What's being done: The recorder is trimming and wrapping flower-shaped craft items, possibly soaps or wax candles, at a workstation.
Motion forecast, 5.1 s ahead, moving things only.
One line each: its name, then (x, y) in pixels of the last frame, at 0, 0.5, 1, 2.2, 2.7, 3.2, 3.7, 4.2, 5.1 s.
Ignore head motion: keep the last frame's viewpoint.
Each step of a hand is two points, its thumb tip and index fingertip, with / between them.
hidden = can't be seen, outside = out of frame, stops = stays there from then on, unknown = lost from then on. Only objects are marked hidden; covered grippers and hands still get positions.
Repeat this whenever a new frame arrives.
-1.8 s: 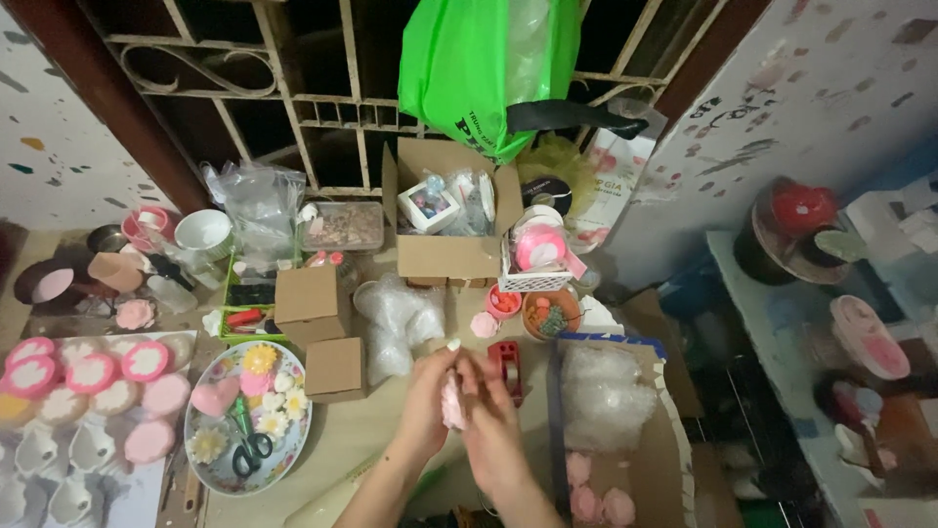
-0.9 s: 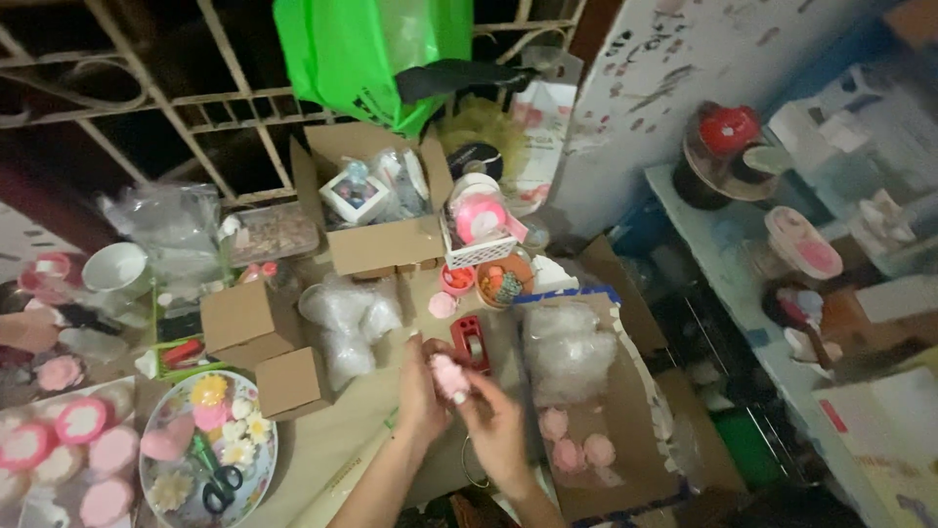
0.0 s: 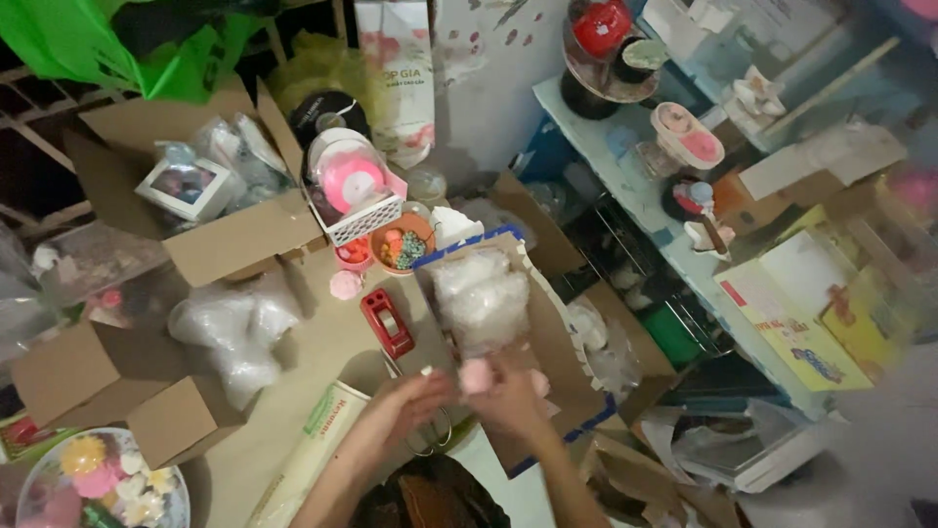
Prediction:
pink flower-shaped soap: (476, 377) (524, 352) (516, 363) stops
roll of cling film with green print: (308, 458) (308, 458) (338, 488) (302, 447) (306, 447) (300, 452) (294, 458) (282, 455) (301, 453)
left hand: (424, 375)/(437, 376) (230, 480)/(243, 471) outside (284, 455)/(277, 440) (285, 447)/(286, 437) (275, 452)/(265, 440) (241, 510)/(243, 502) outside outside/(148, 526)
right hand: (463, 399)/(474, 366) (521, 389)/(531, 378) (395, 384)/(399, 375) (316, 420)/(315, 416) (318, 431)/(311, 407) (293, 436)/(292, 433) (305, 441)/(300, 437) (317, 450)/(311, 448) (361, 372)/(383, 362)

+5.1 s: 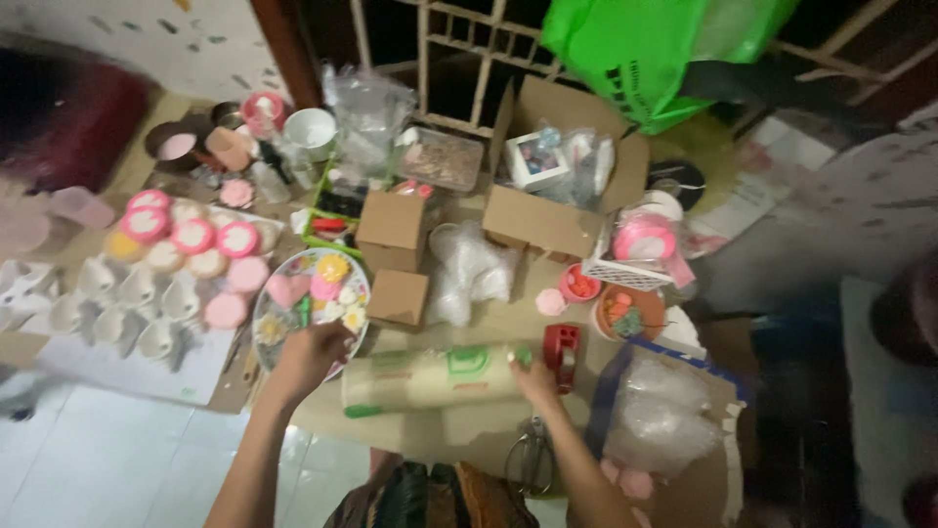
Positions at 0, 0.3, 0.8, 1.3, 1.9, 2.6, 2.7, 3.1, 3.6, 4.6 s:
pink flower-shaped soap: (551, 302) (551, 302) (536, 303) (521, 304) (396, 334) (389, 356) (389, 359) (399, 358) (392, 356) (405, 363)
large steel scissors: (532, 450) (532, 450) (532, 450) (532, 450) (532, 450) (532, 450) (532, 450) (532, 450) (532, 450) (540, 432)
left hand: (343, 343)/(351, 340) (350, 333)/(359, 330) (368, 328)/(375, 322) (369, 325)/(378, 322) (370, 337)/(383, 327) (372, 315)/(380, 312) (371, 316)/(378, 311) (402, 344)/(399, 336) (402, 375)/(391, 339) (403, 358)/(412, 354)
right hand: (509, 360)/(525, 366) (543, 311)/(552, 303) (552, 312)/(553, 294) (523, 285)/(524, 286) (396, 327)/(390, 312) (406, 314)/(385, 342) (402, 330)/(384, 342) (404, 372)/(385, 342) (405, 364)/(396, 353) (528, 447)/(540, 446)

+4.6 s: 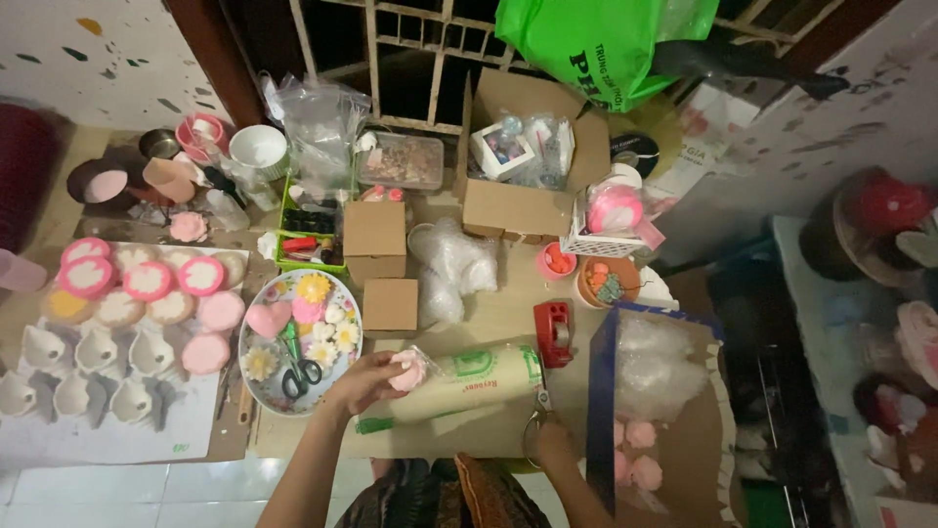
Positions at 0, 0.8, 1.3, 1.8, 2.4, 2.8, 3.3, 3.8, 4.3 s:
pink flower-shaped soap: (406, 370) (404, 366) (407, 357) (408, 344) (413, 343) (407, 313) (450, 323) (460, 337) (450, 361)
large steel scissors: (544, 411) (469, 456) (457, 416) (479, 392) (437, 415) (539, 420) (538, 411) hidden hidden
left hand: (402, 365)/(409, 360) (399, 352)/(413, 355) (399, 344)/(412, 347) (404, 338)/(416, 333) (409, 335)/(421, 330) (395, 299)/(411, 301) (425, 307)/(452, 309) (431, 323)/(460, 324) (417, 342)/(445, 343)
right hand: (534, 427)/(545, 425) outside/(473, 514) (469, 407)/(446, 436) (490, 428)/(504, 372) (434, 436)/(453, 391) (522, 433)/(533, 433) (526, 450)/(538, 451) (506, 378)/(500, 365) (481, 377)/(483, 365)

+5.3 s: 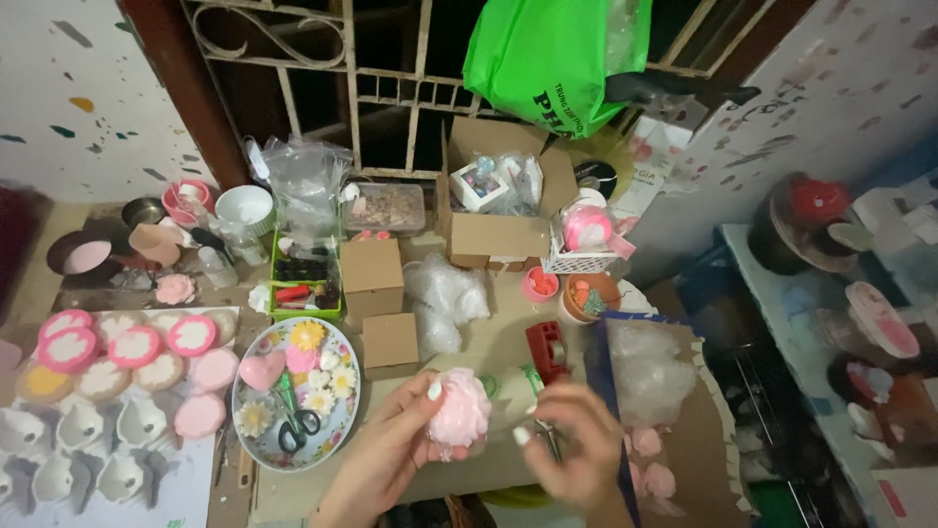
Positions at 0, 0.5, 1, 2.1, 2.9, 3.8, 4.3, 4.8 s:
pink flower-shaped soap: (457, 409) (459, 415) (440, 394) (464, 376) (464, 404) (462, 389) (475, 401) (471, 401)
large steel scissors: (550, 437) (550, 437) (550, 437) (511, 477) (524, 463) (572, 439) stops
left hand: (436, 386)/(464, 388) (441, 395)/(463, 400) (424, 378)/(444, 379) (449, 362)/(465, 361) (458, 393)/(466, 393) (438, 363)/(464, 371) (455, 372)/(466, 389) (455, 374)/(462, 391)
right hand: (530, 427)/(540, 409) (531, 430)/(536, 420) (576, 387)/(571, 381) (513, 522)/(495, 492) (530, 515)/(517, 513) (574, 453)/(579, 462) (503, 388)/(495, 371) (482, 381)/(475, 372)

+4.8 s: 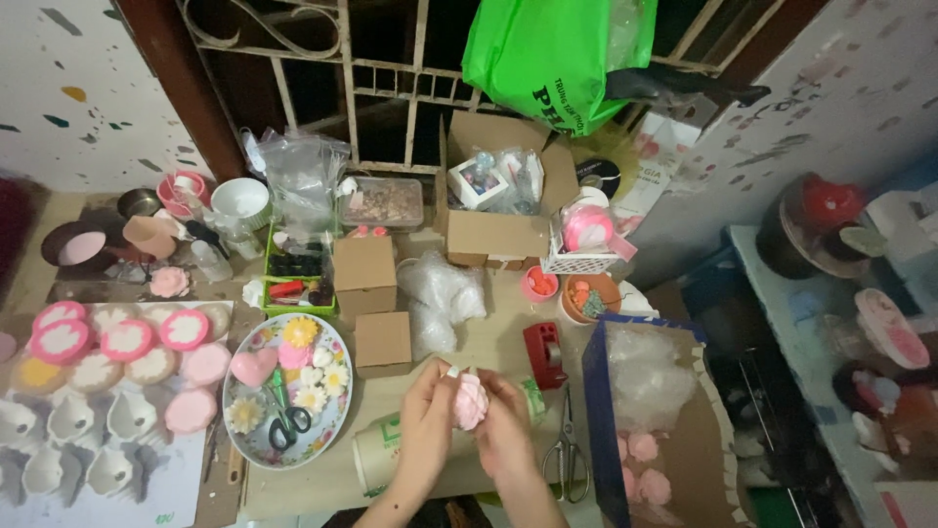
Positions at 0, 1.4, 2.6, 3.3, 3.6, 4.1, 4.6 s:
pink flower-shaped soap: (467, 400) (454, 400) (444, 395) (437, 373) (440, 362) stops
left hand: (450, 374)/(458, 391) (409, 367)/(450, 380) (402, 359)/(440, 384) (393, 338)/(430, 366) (395, 326)/(435, 349) (394, 325)/(431, 352) (396, 331)/(436, 358)
right hand: (478, 380)/(472, 370) (460, 430)/(477, 398) (489, 379)/(490, 374) (471, 382)/(478, 380) (461, 388)/(471, 370) (474, 376)/(477, 371) (462, 385)/(468, 353)

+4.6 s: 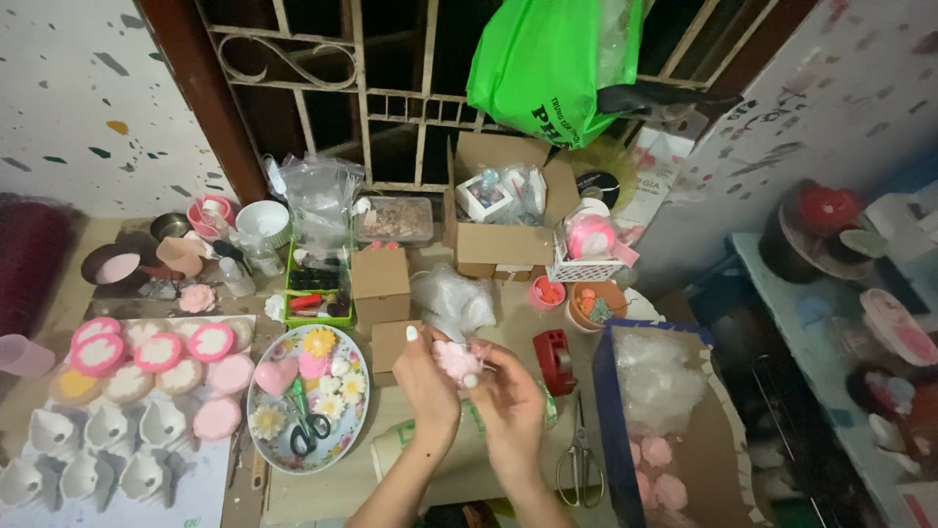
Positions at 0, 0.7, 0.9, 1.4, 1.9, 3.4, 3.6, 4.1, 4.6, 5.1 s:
pink flower-shaped soap: (457, 362) (468, 385) (465, 387) (463, 391) (437, 378) (444, 407) (445, 410) (459, 415) (502, 386) (600, 422)
left hand: (410, 332)/(447, 357) (448, 350)/(458, 354) (449, 349)/(466, 344) (448, 343)/(480, 359) (415, 345)/(431, 352) (455, 348)/(452, 385) (459, 353)/(455, 387) (468, 364)/(466, 392) (483, 356)/(509, 359) (598, 404)/(609, 409)
right hand: (472, 381)/(478, 351) (484, 357)/(476, 356) (476, 367)/(466, 362) (472, 374)/(454, 373) (472, 401)/(478, 386) (466, 438)/(463, 412) (465, 433)/(470, 417) (478, 448)/(474, 416) (525, 405)/(517, 404) (591, 444)/(626, 390)

